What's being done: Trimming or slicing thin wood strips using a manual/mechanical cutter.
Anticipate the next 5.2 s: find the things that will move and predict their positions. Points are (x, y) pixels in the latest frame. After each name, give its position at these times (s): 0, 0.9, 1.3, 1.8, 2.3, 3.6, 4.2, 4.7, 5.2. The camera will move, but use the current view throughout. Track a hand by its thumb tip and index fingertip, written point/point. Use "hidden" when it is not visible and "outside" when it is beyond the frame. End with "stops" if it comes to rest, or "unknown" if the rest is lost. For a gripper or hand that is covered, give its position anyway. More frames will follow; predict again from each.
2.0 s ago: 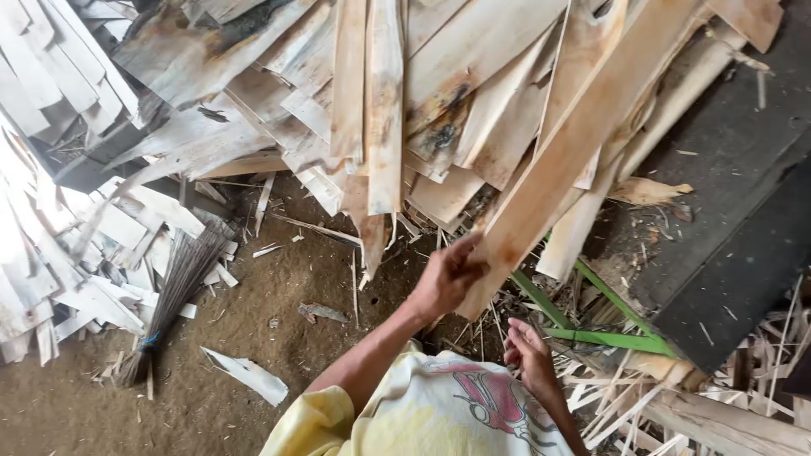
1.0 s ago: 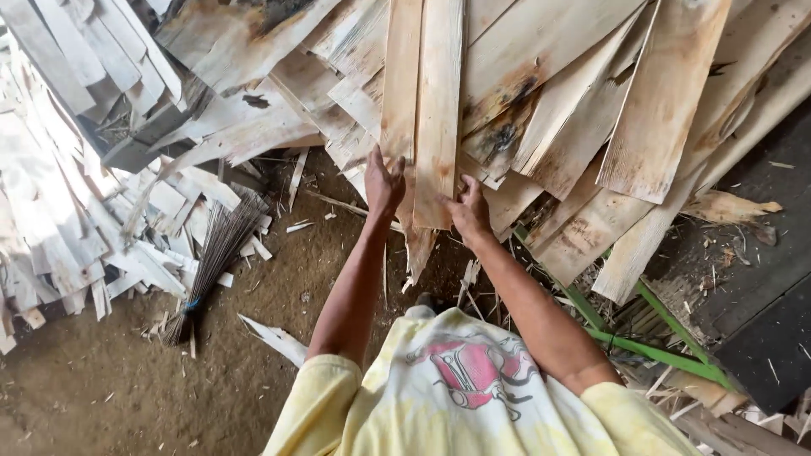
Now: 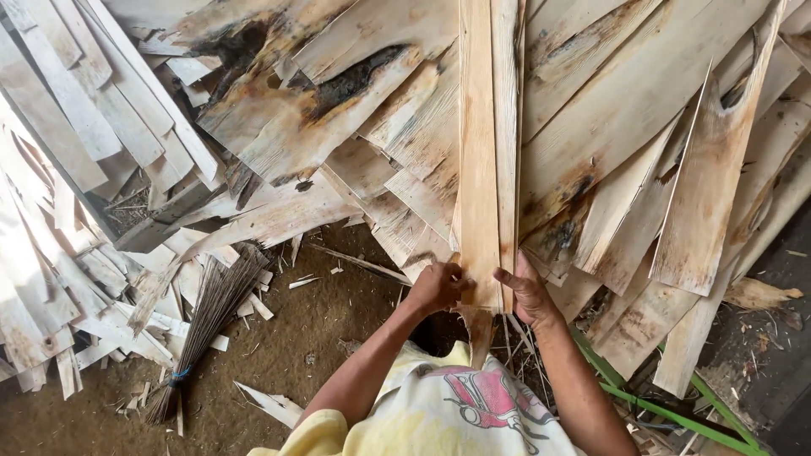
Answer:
bunch of long veneer strips: (484, 146) (494, 139) (347, 74) (149, 23) (149, 23) hidden hidden hidden hidden
long forked veneer sheet: (707, 184) (707, 184) (707, 184) (707, 184) (707, 184) (736, 215) (723, 189) (755, 345) (803, 394)
left hand: (472, 278)/(464, 279) (516, 239)/(509, 230) (375, 109)/(344, 85) (318, 217)/(282, 210) (394, 224)/(383, 202) (651, 265)/(637, 231) (607, 223)/(593, 212) (474, 321)/(469, 311) (461, 377)/(467, 348)
right hand: (496, 274)/(511, 239) (513, 355)/(530, 316) (404, 240)/(412, 202) (355, 277)/(348, 233) (411, 331)/(407, 299) outside/(591, 438) (631, 444)/(617, 420) (688, 432)/(674, 411) (761, 295)/(723, 278)

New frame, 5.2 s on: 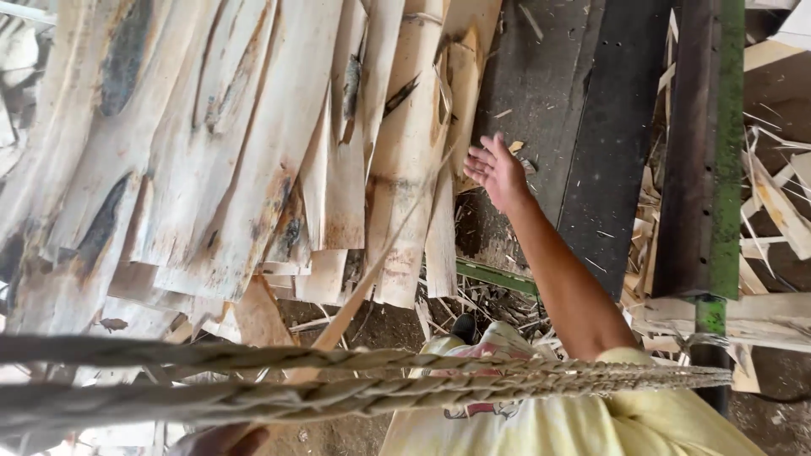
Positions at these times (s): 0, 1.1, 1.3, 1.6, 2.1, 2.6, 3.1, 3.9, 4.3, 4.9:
long forked veneer sheet: (361, 291) (476, 180) (484, 174) (474, 178) (469, 190) (471, 113) (576, 185) (641, 186) (640, 167) (648, 199)
green cutter blade lever: (703, 152) (703, 152) (745, 173) (691, 184) (725, 168) (741, 172) (780, 190) (759, 223) (774, 216) (758, 226)
left hand: (271, 430)/(270, 400) (390, 180)/(384, 175) (398, 173)/(389, 169) (389, 180)/(383, 175) (385, 232)/(385, 231) (429, 213)/(425, 224) (510, 279)/(504, 289) (610, 266)/(572, 226) (586, 243)/(585, 227) (569, 236)/(562, 200)
right hand: (496, 137)/(483, 140) (750, 361)/(692, 337) (685, 402)/(699, 361) (633, 363)/(651, 349) (650, 363)/(677, 352) (655, 373)/(682, 366) (674, 376)/(697, 369) (678, 394)/(697, 365) (677, 388)/(686, 363) (677, 389)/(704, 353)

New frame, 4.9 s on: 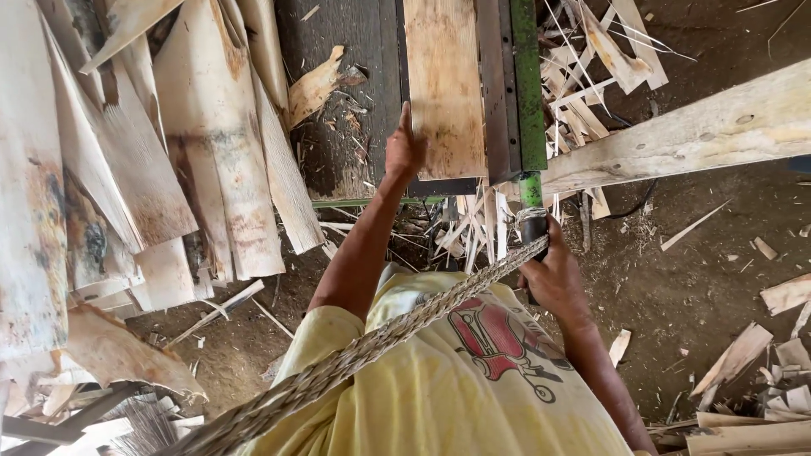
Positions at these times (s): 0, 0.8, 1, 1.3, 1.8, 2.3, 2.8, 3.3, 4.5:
long forked veneer sheet: (444, 82) (452, 79) (452, 80) (453, 77) (435, 75) (414, 71) (452, 76) (444, 84) (438, 88)
green cutter blade lever: (513, 89) (504, 91) (498, 92) (496, 90) (510, 84) (512, 79) (514, 81) (498, 92) (489, 100)
left hand: (421, 138)/(402, 102) (439, 126)/(430, 88) (438, 124)/(432, 87) (437, 123)/(431, 86) (397, 143)/(387, 103) (431, 123)/(422, 116) (414, 122)/(414, 132) (436, 120)/(422, 91) (427, 107)/(427, 89)
right hand: (525, 257)/(542, 215) (510, 259)/(530, 213) (500, 255)/(524, 214) (496, 254)/(518, 216) (510, 255)/(526, 212) (516, 259)/(532, 217) (518, 262)/(531, 222) (509, 267)/(528, 221) (498, 262)/(511, 228)

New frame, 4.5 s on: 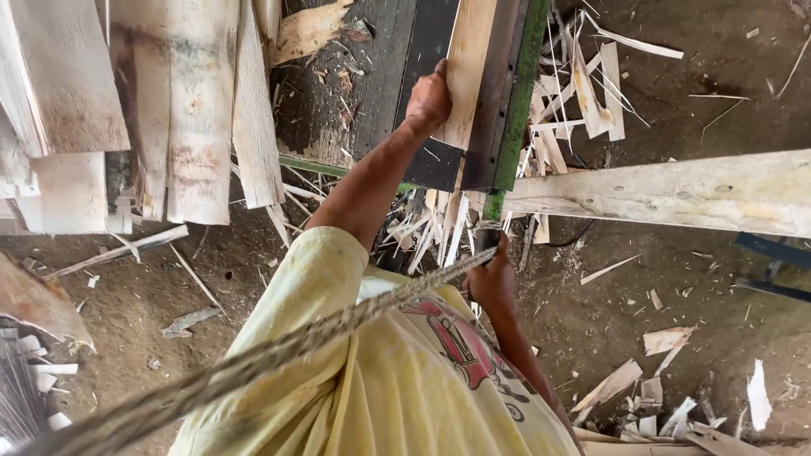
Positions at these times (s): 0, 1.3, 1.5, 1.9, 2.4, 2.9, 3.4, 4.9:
long forked veneer sheet: (469, 63) (494, 24) outside outside outside stops
green cutter blade lever: (509, 95) (521, 59) (521, 59) (521, 59) (521, 59) (521, 59) (536, 83) (527, 88)
narrow veneer strip: hidden hidden hidden hidden (645, 14) outside (377, 78) (300, 41)
left hand: (440, 82)/(444, 63) (408, 100)/(393, 82) (415, 102)/(399, 78) (413, 109)/(397, 82) (402, 87)/(388, 64) (469, 36)/(475, 32) (316, 84)/(326, 79) (335, 65)/(309, 40)
right hand: (474, 261)/(495, 231) (469, 202)/(470, 187) (461, 155)/(464, 143) (457, 128)/(460, 128) (588, 160)/(586, 165) (556, 164)/(562, 137) (485, 290)/(509, 245) (485, 275)/(513, 242)

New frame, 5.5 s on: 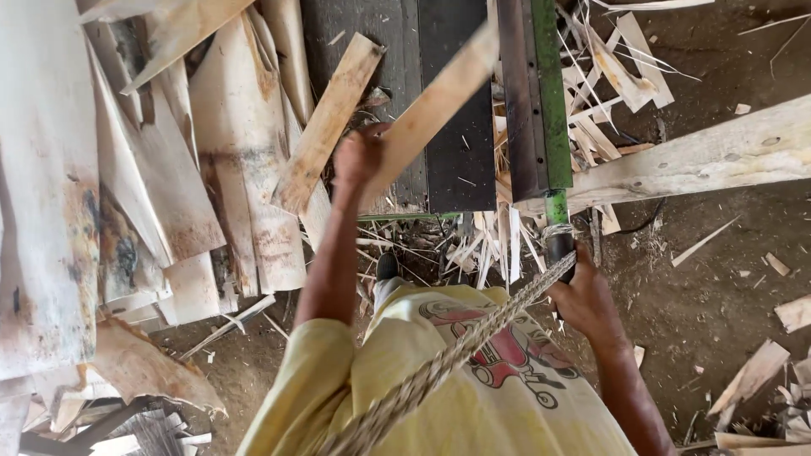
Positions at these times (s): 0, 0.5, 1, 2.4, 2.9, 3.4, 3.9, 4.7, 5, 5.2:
long forked veneer sheet: (424, 114) (403, 112) (398, 118) (294, 226) (154, 373) outside hidden hidden hidden hidden
short forked veneer sheet: (184, 23) (184, 23) (184, 23) (184, 23) (184, 23) (184, 23) (184, 23) (184, 23) (184, 23) (238, 5)
green cutter blade lever: (536, 99) (533, 107) (502, 115) (496, 6) stops
left hand: (377, 140)/(385, 126) (333, 103)/(356, 101) (341, 112)/(355, 112) (356, 210)/(355, 217) (344, 303)/(333, 287) outside (131, 360)/(112, 345) (302, 112)/(312, 109) (273, 48)/(292, 50) (281, 37)/(299, 37)
right hand: (547, 279)/(564, 246) (554, 273)/(564, 242) (529, 269)/(543, 247) (503, 279)/(495, 254) (362, 304)/(355, 294) (311, 333)/(307, 322) (316, 318)/(315, 301) (419, 281)/(415, 271) (446, 259)/(442, 250) (447, 262)/(442, 251)

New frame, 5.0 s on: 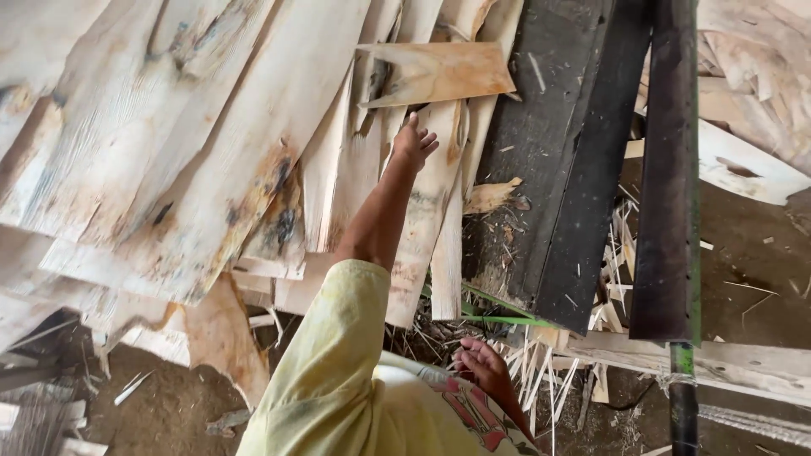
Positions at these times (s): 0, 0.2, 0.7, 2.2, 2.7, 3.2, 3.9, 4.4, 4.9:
short forked veneer sheet: (441, 72) (451, 88) (425, 97) (566, 249) (572, 226) (561, 228) (612, 253) (629, 267) (621, 269)
green cutter blade lever: (669, 177) (669, 177) (669, 177) (743, 287) (699, 271) (648, 265) (726, 289) (705, 305) (672, 303)
left hand: (412, 116)/(417, 124) (416, 112)/(424, 119) (373, 105)/(382, 102) (448, 212)/(443, 207) (484, 189)/(476, 180) (476, 190)/(470, 180) (515, 276)/(512, 280) (548, 289)/(545, 291) (549, 290)/(550, 292)
right hand: (467, 354)/(463, 344) (464, 357)/(459, 345) (505, 308)/(524, 293) (641, 434)/(629, 407) (596, 409)/(615, 392) (558, 400)/(577, 382) (620, 420)/(633, 397) (601, 425)/(619, 397) (574, 414)/(593, 390)

